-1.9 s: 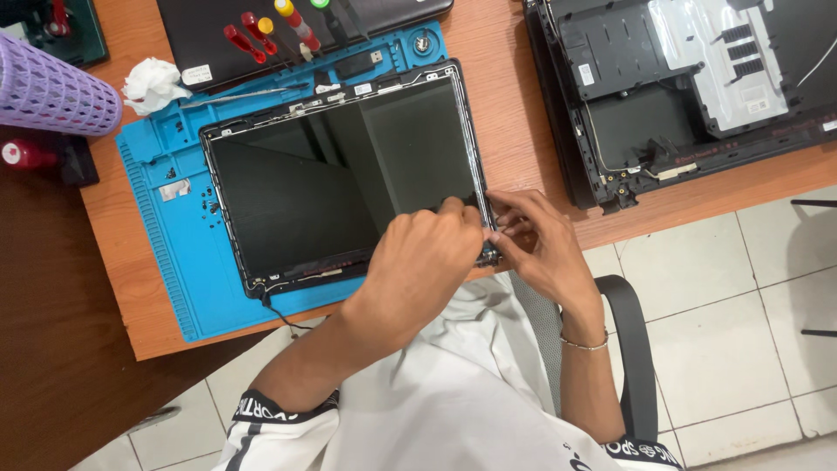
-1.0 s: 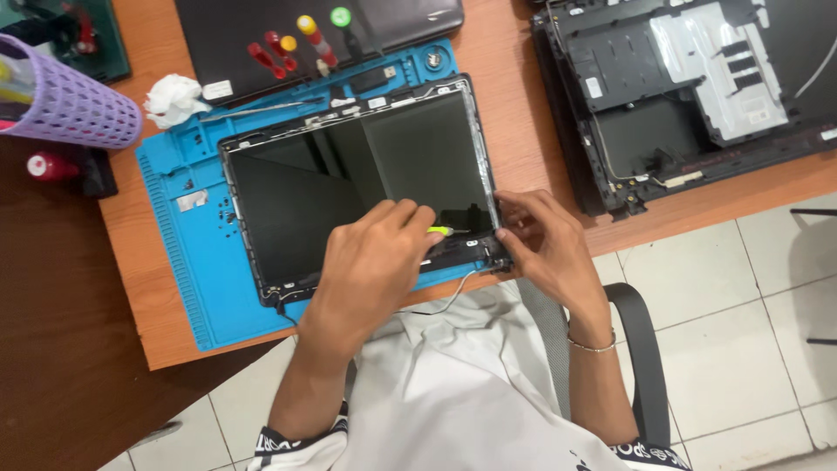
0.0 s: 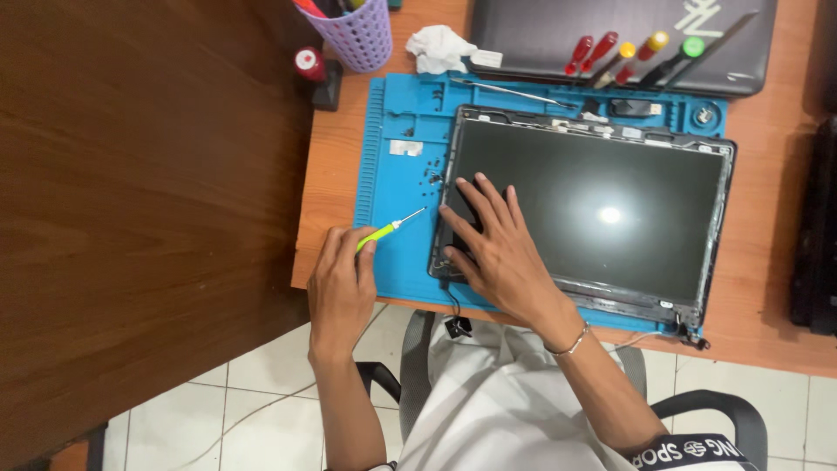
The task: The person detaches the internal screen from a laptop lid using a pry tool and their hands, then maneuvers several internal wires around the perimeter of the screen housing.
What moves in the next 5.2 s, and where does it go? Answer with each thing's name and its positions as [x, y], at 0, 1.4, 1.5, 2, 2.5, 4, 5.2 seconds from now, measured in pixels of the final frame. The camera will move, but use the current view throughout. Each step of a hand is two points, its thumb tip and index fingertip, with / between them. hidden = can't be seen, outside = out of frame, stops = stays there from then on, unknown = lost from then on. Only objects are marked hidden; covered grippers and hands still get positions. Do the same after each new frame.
lime green screwdriver: [383, 232] [476, 243] [518, 249] [694, 306] hidden hidden hidden
left hand: [369, 242]/[372, 234] [470, 245]/[467, 241] [509, 251]/[509, 245] [681, 308]/[672, 302] [693, 309]/[705, 305] [702, 328]/[723, 307] [711, 354]/[715, 303]
right hand: [447, 252]/[444, 205] [572, 258]/[580, 260] [605, 269]/[621, 276] [691, 317]/[703, 284] [683, 319]/[700, 281] [681, 328]/[696, 285] [684, 319]/[699, 285]

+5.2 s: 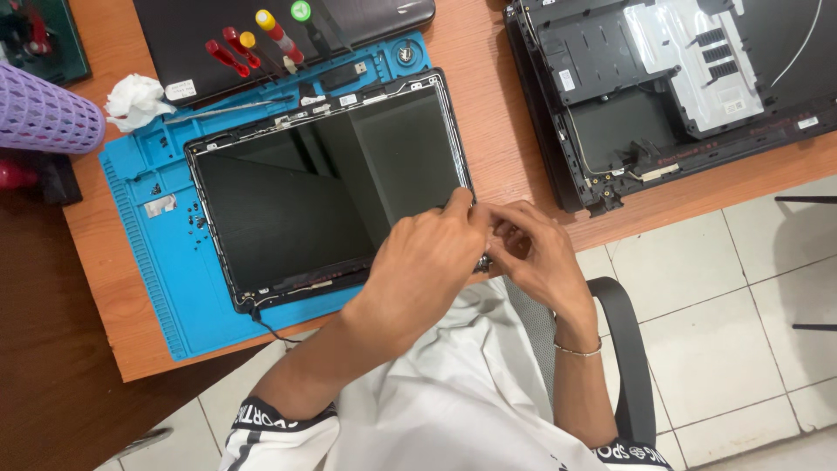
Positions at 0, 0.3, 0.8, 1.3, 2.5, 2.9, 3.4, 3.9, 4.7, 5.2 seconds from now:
lime green screwdriver: hidden [463, 236] [297, 253] [179, 301] [210, 287] [337, 263] [445, 253] hidden hidden hidden
left hand: [484, 273]/[465, 226] [460, 234]/[439, 240] [288, 260]/[285, 250] [168, 318]/[174, 301] [201, 301]/[201, 289] [331, 269]/[327, 264] [440, 260]/[424, 260] [479, 274]/[465, 255] [486, 274]/[476, 249] [446, 282]/[457, 273]
right hand: [486, 244]/[484, 207] [487, 243]/[480, 203] [405, 234]/[398, 201] [250, 284]/[226, 249] [292, 254]/[297, 249] [450, 216]/[447, 205] [483, 262]/[474, 225] [487, 262]/[483, 226] [493, 266]/[490, 233] [490, 275]/[486, 228]

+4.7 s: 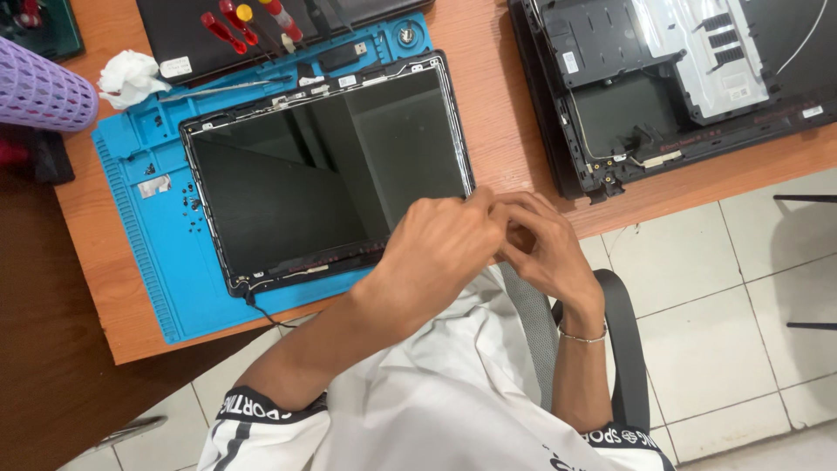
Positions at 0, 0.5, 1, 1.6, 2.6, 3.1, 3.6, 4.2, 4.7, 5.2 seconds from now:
lime green screwdriver: hidden hidden hidden hidden hidden [387, 229] [213, 267] [189, 275] [181, 280] [193, 230]
left hand: [486, 253]/[476, 227] [444, 262]/[457, 253] [470, 245]/[463, 223] [477, 252]/[470, 223] [453, 243]/[449, 227] [371, 239]/[358, 237] [189, 285]/[189, 273] [169, 291]/[164, 282] [159, 294]/[157, 286] [198, 226]/[184, 226]
right hand: [492, 247]/[491, 214] [489, 257]/[486, 208] [489, 254]/[487, 220] [494, 248]/[487, 219] [496, 233]/[484, 223] [484, 216]/[472, 201] [299, 246]/[279, 222] [234, 275]/[214, 242] [241, 267]/[223, 237] [317, 208]/[339, 203]

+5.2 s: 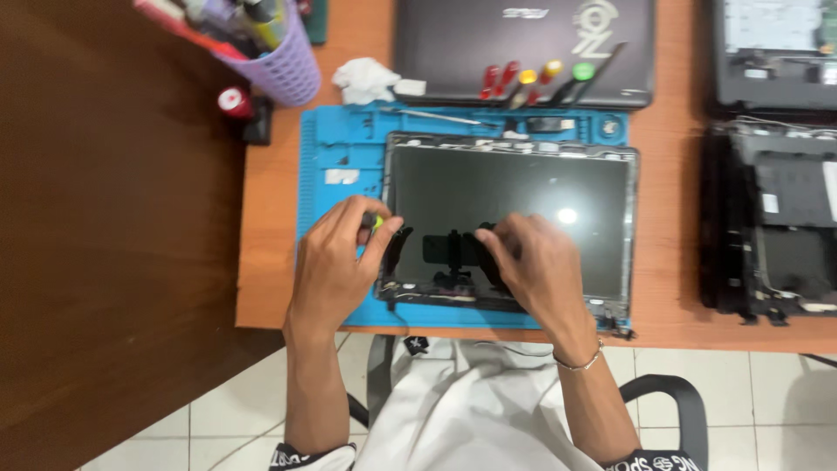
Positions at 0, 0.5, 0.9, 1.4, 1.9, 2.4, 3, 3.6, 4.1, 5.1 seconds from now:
lime green screwdriver: [375, 222] [617, 130] hidden hidden hidden [642, 81] stops
left hand: [398, 223]/[382, 219] [624, 146]/[619, 124] [656, 94]/[649, 80] [650, 87]/[641, 71] [647, 81]/[638, 59] [450, 116]/[457, 102] [405, 194]/[391, 174] [412, 176]/[404, 149] [404, 165]/[405, 156] [391, 153]/[392, 141]
right hand: [484, 235]/[504, 237] [630, 193]/[640, 184] [639, 151]/[649, 137] [648, 143]/[648, 132] [661, 160]/[648, 145] [635, 180]/[637, 155] [631, 189]/[635, 160] [626, 193]/[634, 162] [624, 191]/[633, 159] [641, 193]/[645, 169]

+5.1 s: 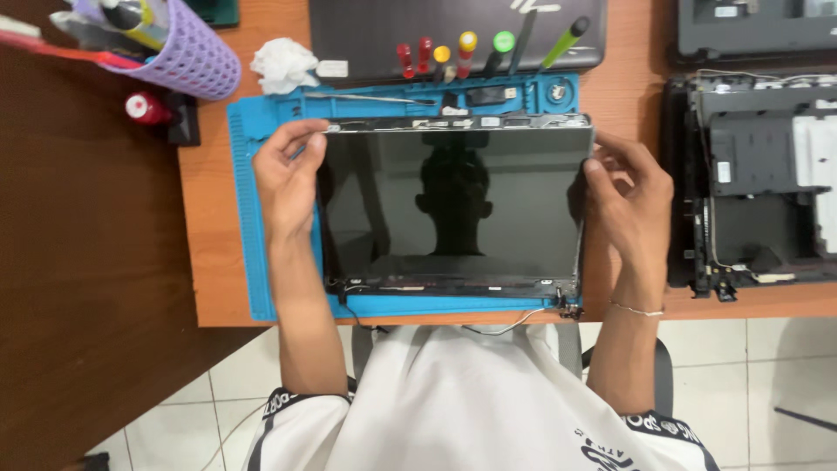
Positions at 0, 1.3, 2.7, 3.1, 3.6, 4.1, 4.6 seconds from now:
glossy black laptop screen panel: [452, 205] [447, 205] [422, 211] [454, 221] [455, 209] stops
left hand: [322, 139]/[322, 126] [307, 156]/[308, 138] [262, 180]/[246, 156] [322, 180]/[312, 152] [335, 167]/[327, 155] [344, 172]/[324, 156] [313, 177]/[315, 159]
right hand: [591, 165]/[595, 138] [576, 206]/[573, 189] [575, 198]/[573, 166] [583, 211]/[589, 180] [558, 206]/[587, 179] [555, 206]/[583, 183] [559, 207]/[582, 185]

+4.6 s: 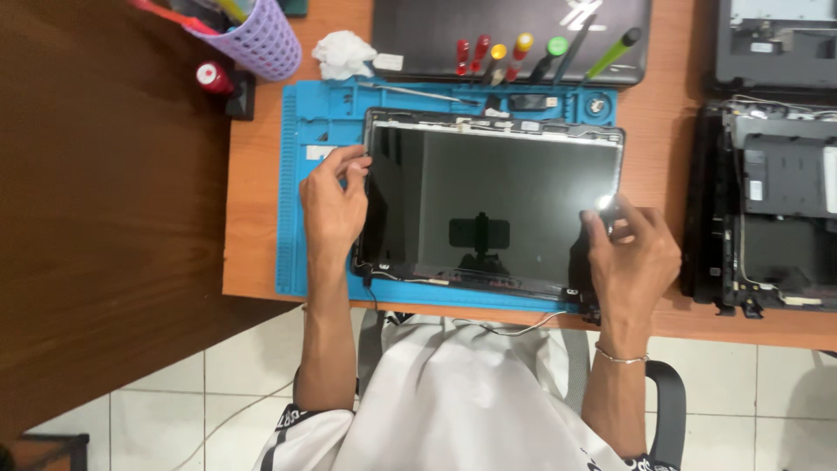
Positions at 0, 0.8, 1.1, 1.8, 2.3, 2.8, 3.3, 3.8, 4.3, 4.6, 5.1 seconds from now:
thin black wire: [374, 300] [360, 299] [358, 297] [355, 298] [356, 291] [351, 291] [362, 288] [365, 284] [363, 285] [359, 281] [361, 276]
left hand: [355, 163]/[359, 148] [374, 293]/[359, 287] [373, 289]/[362, 285] [365, 297]/[358, 302] [367, 290]/[361, 291] [357, 297]/[351, 300] [376, 290]/[365, 279] [376, 289]/[367, 282] [370, 286]/[366, 286] [369, 288]/[366, 286] [370, 284]/[364, 275]
right hand: [588, 217]/[611, 199] [410, 297]/[406, 281] [402, 297]/[398, 283] [398, 294]/[393, 284] [399, 289]/[394, 280] [396, 291]/[394, 281] [417, 294]/[413, 277] [447, 290]/[448, 266] [390, 284]/[380, 267] [372, 270]/[360, 243] [375, 271]/[362, 246]

